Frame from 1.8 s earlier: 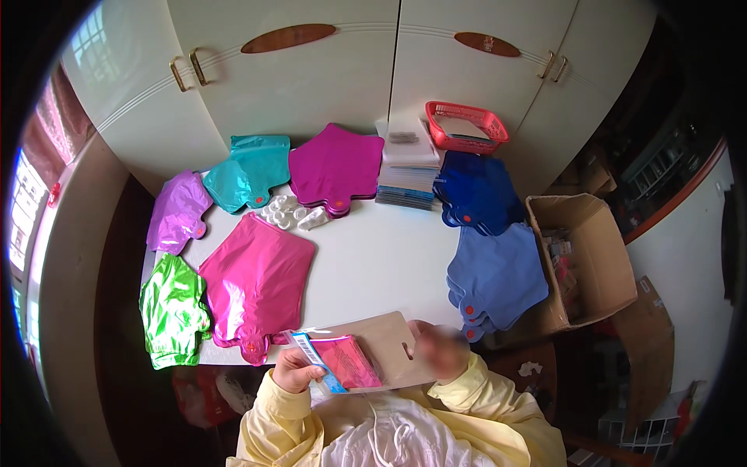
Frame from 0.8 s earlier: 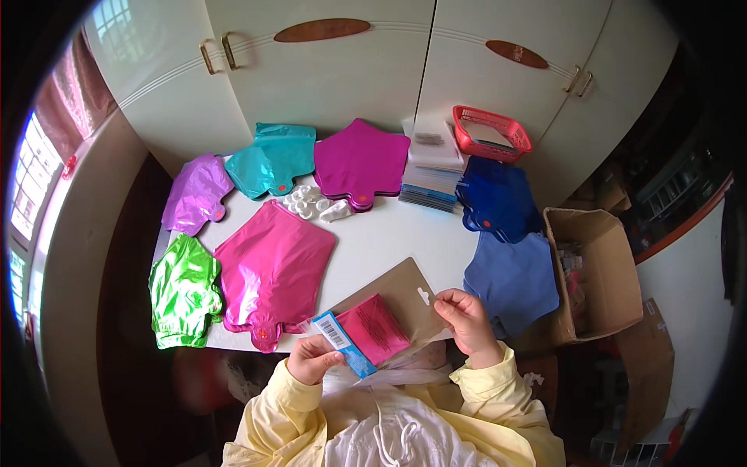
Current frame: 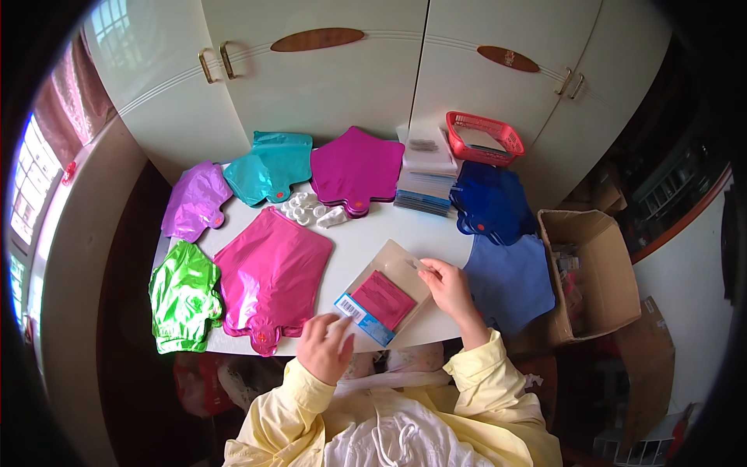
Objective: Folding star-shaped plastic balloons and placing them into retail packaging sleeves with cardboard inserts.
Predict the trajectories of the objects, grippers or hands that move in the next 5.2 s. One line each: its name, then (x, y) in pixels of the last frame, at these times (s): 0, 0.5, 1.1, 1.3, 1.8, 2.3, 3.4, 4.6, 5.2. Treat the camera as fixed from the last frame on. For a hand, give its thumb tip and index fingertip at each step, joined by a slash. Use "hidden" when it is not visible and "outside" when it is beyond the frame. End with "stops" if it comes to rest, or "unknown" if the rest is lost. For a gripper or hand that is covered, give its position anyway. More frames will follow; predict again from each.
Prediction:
thin translucent plastic straw: hidden hidden hidden hidden hidden hidden (460, 194) (401, 361) (397, 364)
left hand: (348, 337)/(347, 314) (385, 360)/(388, 323) (384, 365)/(391, 325) (384, 364)/(391, 325) (403, 360)/(404, 321) (407, 357)/(409, 318) (377, 327)/(380, 311) (374, 322)/(372, 316) (376, 322)/(373, 318)
right hand: (420, 271)/(421, 262) (408, 285)/(401, 280) (416, 293)/(403, 284) (415, 291)/(403, 282) (360, 290)/(349, 265) (366, 263)/(358, 235) (468, 195)/(469, 186) (403, 393)/(402, 382) (397, 391)/(397, 381)

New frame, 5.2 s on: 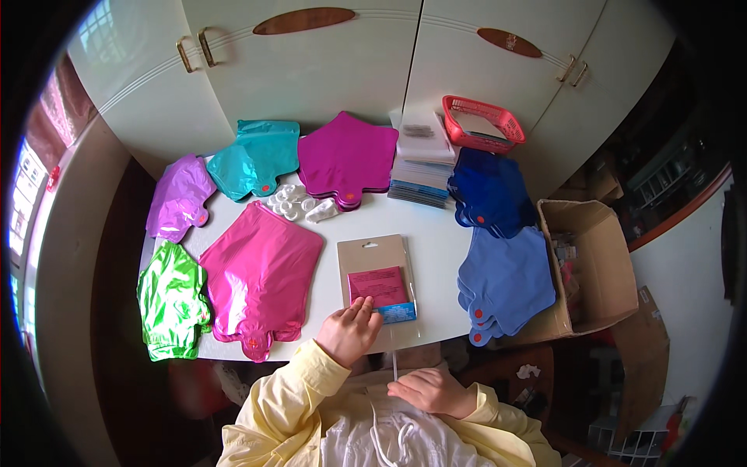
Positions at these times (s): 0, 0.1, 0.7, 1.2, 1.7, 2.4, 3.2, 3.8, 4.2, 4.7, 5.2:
clear retail sleeve with cardboard insert and folded pink balloon: (376, 281) (376, 281) (376, 281) (376, 281) (378, 284) (378, 285) (376, 299) (375, 299) (375, 298) (374, 296) (371, 284)
thin translucent plastic straw: (394, 365) (400, 359) (411, 292) (410, 293) (406, 289) (407, 290) (411, 307) (411, 307) (406, 294) hidden hidden
left hand: (371, 322)/(368, 318) (371, 323)/(369, 319) (370, 327)/(368, 321) (369, 328)/(369, 320) (402, 342)/(403, 335) (410, 340)/(411, 336) (343, 367)/(358, 349) (340, 362)/(353, 350) (349, 345)/(349, 342) (350, 331)/(339, 321) (362, 328)/(344, 319)
right hand: (395, 393)/(396, 383) (398, 383)/(401, 376) (407, 333)/(401, 310) (412, 322)/(405, 307) (421, 317)/(405, 307) (422, 322)/(405, 309) (418, 356)/(411, 332) (419, 348)/(418, 332) (409, 334)/(415, 325) (403, 330)/(409, 305) (404, 321)/(417, 292)

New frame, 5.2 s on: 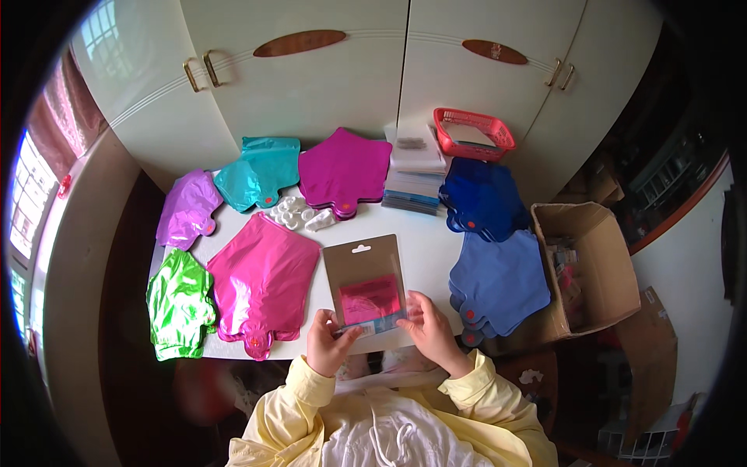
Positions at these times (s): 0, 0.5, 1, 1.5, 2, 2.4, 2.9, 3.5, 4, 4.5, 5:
clear retail sleeve with cardboard insert and folded pink balloon: (366, 287) (363, 291) (365, 297) (433, 292) (596, 255) (574, 270) hidden hidden hidden hidden hidden
left hand: (358, 328)/(341, 320) (355, 334)/(339, 321) (346, 334)/(338, 328) (355, 329)/(366, 323) (342, 328)/(349, 323) (308, 355)/(321, 356) (272, 377)/(271, 374) (238, 368)/(239, 368) (200, 367)/(205, 372) (310, 229)/(289, 223) (345, 227)/(341, 225)
right hand: (398, 322)/(410, 294) (405, 321)/(401, 330) (412, 326)/(401, 331) (469, 319)/(461, 320) (603, 275)/(596, 277) (590, 287)/(590, 282) (405, 332)/(398, 315) (317, 361)/(305, 352) (334, 332)/(329, 326) (332, 328)/(331, 316) (346, 296)/(340, 299)

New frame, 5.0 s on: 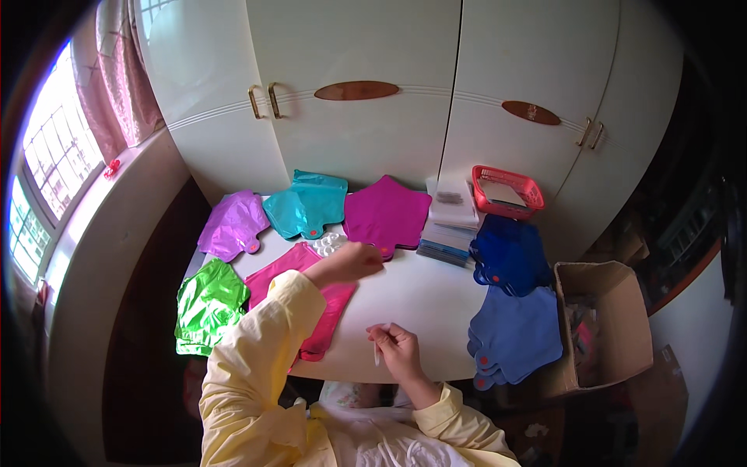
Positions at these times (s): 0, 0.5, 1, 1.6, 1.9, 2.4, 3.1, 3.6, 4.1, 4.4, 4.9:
thin adhesive backing strip: (376, 348) (376, 357) (357, 375) hidden hidden hidden hidden hidden hidden hidden hidden
pink star foil balloon: (315, 298) (315, 298) (315, 298) (315, 298) (315, 298) (315, 298) (297, 295) (302, 292) (385, 240) (432, 259) (408, 313)
left hand: (380, 268)/(377, 266) (371, 259)/(370, 257) (329, 358)/(337, 343) (249, 393)/(249, 392) (250, 382)/(246, 375) (239, 378)/(231, 372) (265, 340)/(260, 333) (275, 342)/(269, 332) (283, 342)/(282, 329) stops
right hand: (373, 329)/(367, 332) (370, 345)/(365, 345) (342, 365)/(343, 368) (293, 361)/(291, 349) (273, 345)/(272, 330) (270, 342)/(274, 339) (268, 331)/(274, 328) (275, 318)/(281, 321) (435, 230)/(430, 224) (401, 317)/(410, 315) (379, 351)/(383, 331)

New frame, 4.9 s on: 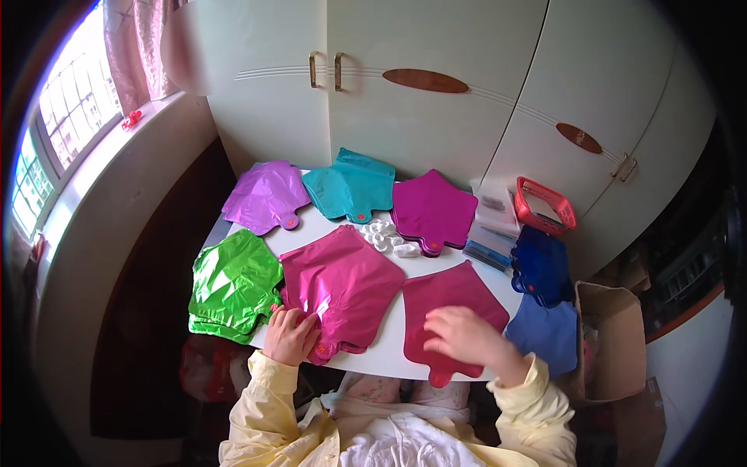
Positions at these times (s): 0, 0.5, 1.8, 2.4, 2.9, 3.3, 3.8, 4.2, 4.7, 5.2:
light blue star foil balloon: (545, 333) (545, 333) (545, 333) (554, 333) (559, 332) (551, 338) (676, 318) (570, 267) (547, 257) (565, 253)
dark blue star foil balloon: (542, 264) (542, 264) (542, 264) (542, 264) (542, 264) (542, 264) (542, 264) (542, 264) (511, 262) (548, 259)
left hand: (318, 332)/(314, 316) (303, 342)/(298, 328) (484, 355)/(492, 329) (506, 342)/(515, 331) (505, 348)/(515, 320) (506, 354)/(526, 318) (504, 354)/(526, 315) (506, 348)/(524, 320) (503, 345)/(511, 323) (488, 333)/(497, 306)
right hand: (426, 346)/(430, 327) (393, 254)/(399, 249) (503, 338)/(511, 339) (512, 339)/(519, 343) (529, 338)/(537, 335) (563, 364)/(568, 362) (661, 297)/(663, 292) (536, 267)/(533, 263) (512, 261)/(515, 265) (581, 251)/(580, 252)

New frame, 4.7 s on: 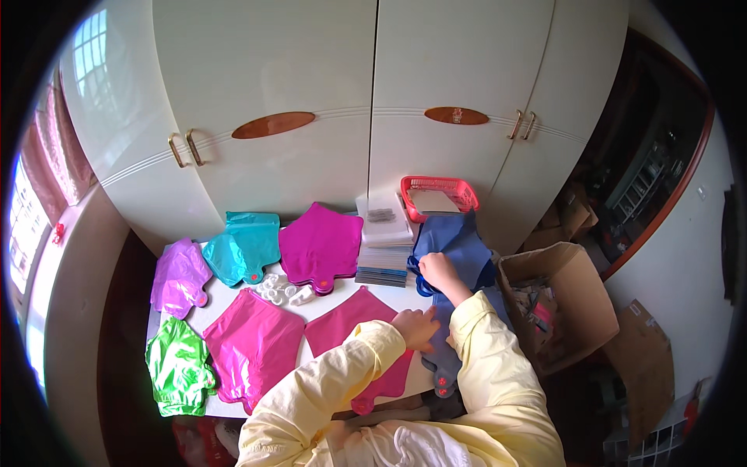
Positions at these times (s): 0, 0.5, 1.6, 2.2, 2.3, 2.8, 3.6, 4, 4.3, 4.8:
light blue star foil balloon: (455, 248) (474, 237) (326, 239) (319, 239) (318, 240) (319, 237) (396, 172) (365, 149) (251, 216) (239, 242)
dark blue star foil balloon: (417, 266) (451, 253) (268, 247) (263, 245) (263, 245) (268, 239) (361, 161) (318, 136) (208, 217) (211, 222)
magenta star foil balloon: (320, 244) (320, 244) (320, 244) (320, 244) (303, 274) (310, 266) (379, 190) (344, 170) (264, 190) (249, 217)
left hand: (427, 352)/(431, 328) (403, 349)/(407, 319) (291, 337)/(280, 312) (284, 291)/(279, 279) (288, 292)/(284, 279) (300, 288)/(296, 274) (314, 285)/(317, 273) (349, 343)/(351, 301) (348, 402)/(360, 360) (337, 398)/(340, 365)
right hand: (418, 265)/(424, 266) (488, 231)/(487, 232) (309, 284)/(311, 275) (304, 280)/(306, 277) (303, 275)/(306, 273) (304, 266)/(309, 264) (404, 170)/(404, 171) (324, 142)/(326, 137) (233, 236)/(229, 238) (241, 282)/(245, 279)

